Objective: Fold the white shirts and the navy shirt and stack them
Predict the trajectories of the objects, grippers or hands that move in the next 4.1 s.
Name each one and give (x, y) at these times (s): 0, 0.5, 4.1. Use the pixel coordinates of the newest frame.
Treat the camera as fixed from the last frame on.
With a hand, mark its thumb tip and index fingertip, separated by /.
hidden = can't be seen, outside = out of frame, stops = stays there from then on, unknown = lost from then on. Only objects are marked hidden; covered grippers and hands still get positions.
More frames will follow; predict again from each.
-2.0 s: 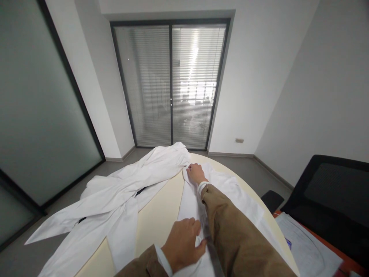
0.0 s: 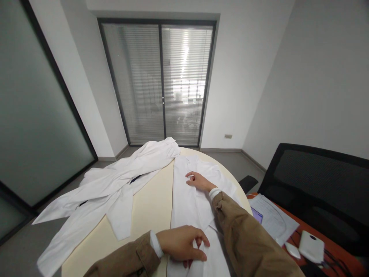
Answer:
white shirt: (198, 212) (197, 212) (191, 207)
left hand: (207, 263)/(211, 249) outside/(220, 267) (181, 223)/(189, 203)
right hand: (187, 183)/(186, 178) (187, 184)/(185, 181) (191, 171)/(191, 167)

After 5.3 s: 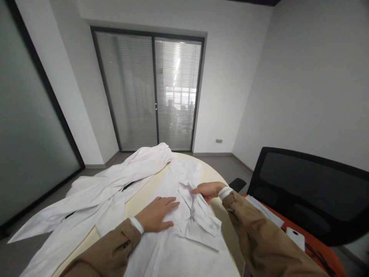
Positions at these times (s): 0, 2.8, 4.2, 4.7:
white shirt: (184, 219) (176, 203) stops
left hand: (173, 227)/(180, 205) (174, 257)/(166, 257) (181, 258)/(188, 244) (183, 260)/(181, 258)
right hand: (190, 194)/(194, 203) (191, 172)/(186, 169) (189, 182)/(190, 175) (190, 182)/(190, 175)

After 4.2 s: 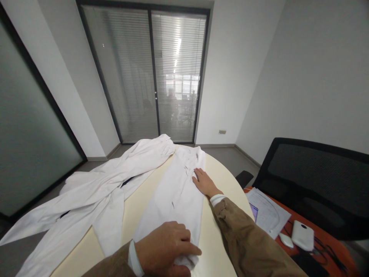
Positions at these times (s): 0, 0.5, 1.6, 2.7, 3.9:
white shirt: (179, 204) (179, 204) (187, 211) (188, 212) (186, 200)
left hand: (189, 274)/(196, 256) (191, 276)/(189, 274) outside outside (197, 249)/(211, 240)
right hand: (194, 177)/(194, 170) (195, 177)/(195, 170) (189, 179)/(193, 173) (188, 180)/(187, 177) (188, 166)/(189, 160)

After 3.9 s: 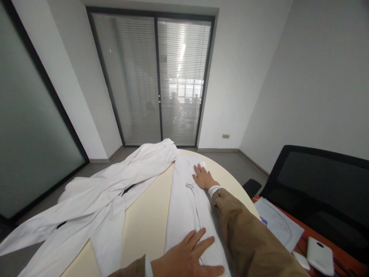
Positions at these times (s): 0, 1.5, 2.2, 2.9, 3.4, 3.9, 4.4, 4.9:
white shirt: (191, 214) (192, 217) (193, 216) (197, 236) (197, 244) (198, 234) stops
left hand: outside/(223, 269) (176, 182)/(176, 174) (177, 178)/(179, 176) (174, 179)/(172, 178) (177, 204)/(179, 204) (174, 206)/(178, 207) (171, 197)/(166, 194) (171, 195)/(170, 189)
right hand: (193, 175)/(194, 167) (188, 177)/(188, 171) (203, 174)/(204, 174) (208, 184)/(206, 176) (210, 219)/(198, 200) (215, 194)/(215, 199) (208, 191)/(209, 187) (203, 189)/(201, 189)

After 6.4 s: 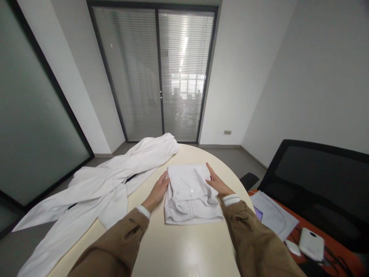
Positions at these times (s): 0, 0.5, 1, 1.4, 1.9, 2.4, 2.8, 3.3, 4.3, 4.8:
white shirt: (191, 193) (187, 190) (186, 191) (186, 192) (186, 189) (185, 187) (185, 186) (185, 186) (187, 180) (187, 179)
left hand: (169, 179)/(169, 174) (175, 194)/(173, 177) (171, 188)/(166, 173) (168, 192)/(169, 181) (166, 189)/(166, 177) (167, 188)/(166, 177) (169, 192)/(172, 187) (171, 201)/(174, 185) (169, 181)/(168, 173) (169, 184)/(169, 185)
right hand: (202, 182)/(206, 164) (198, 191)/(197, 168) (201, 181)/(200, 174) (203, 193)/(199, 175) (201, 194)/(196, 185) (200, 192)/(197, 180) (200, 198)/(196, 182) (201, 203)/(197, 188) (205, 185)/(207, 179) (202, 193)/(204, 188)

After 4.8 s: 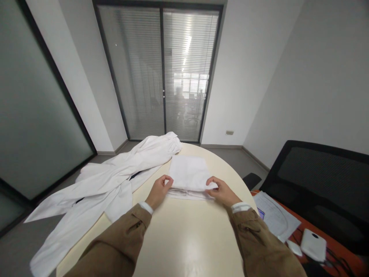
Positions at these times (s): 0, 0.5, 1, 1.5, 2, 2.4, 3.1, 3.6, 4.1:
white shirt: (190, 176) (190, 177) (189, 178) (187, 194) (187, 204) (187, 203) (185, 201) (182, 197) (183, 192)
left hand: (173, 180)/(172, 182) (177, 189)/(180, 179) (180, 202)/(185, 195) (186, 214)/(180, 216) (175, 184)/(177, 173) (174, 185)/(171, 175) (168, 178)/(163, 170) (167, 177)/(166, 168) (166, 188)/(169, 176)
right hand: (205, 190)/(207, 186) (203, 191)/(206, 186) (198, 190)/(199, 196) (181, 193)/(180, 174) (180, 200)/(178, 181) (194, 177)/(198, 169) (199, 174)/(202, 177) (195, 183)/(192, 177) (196, 185)/(193, 170)

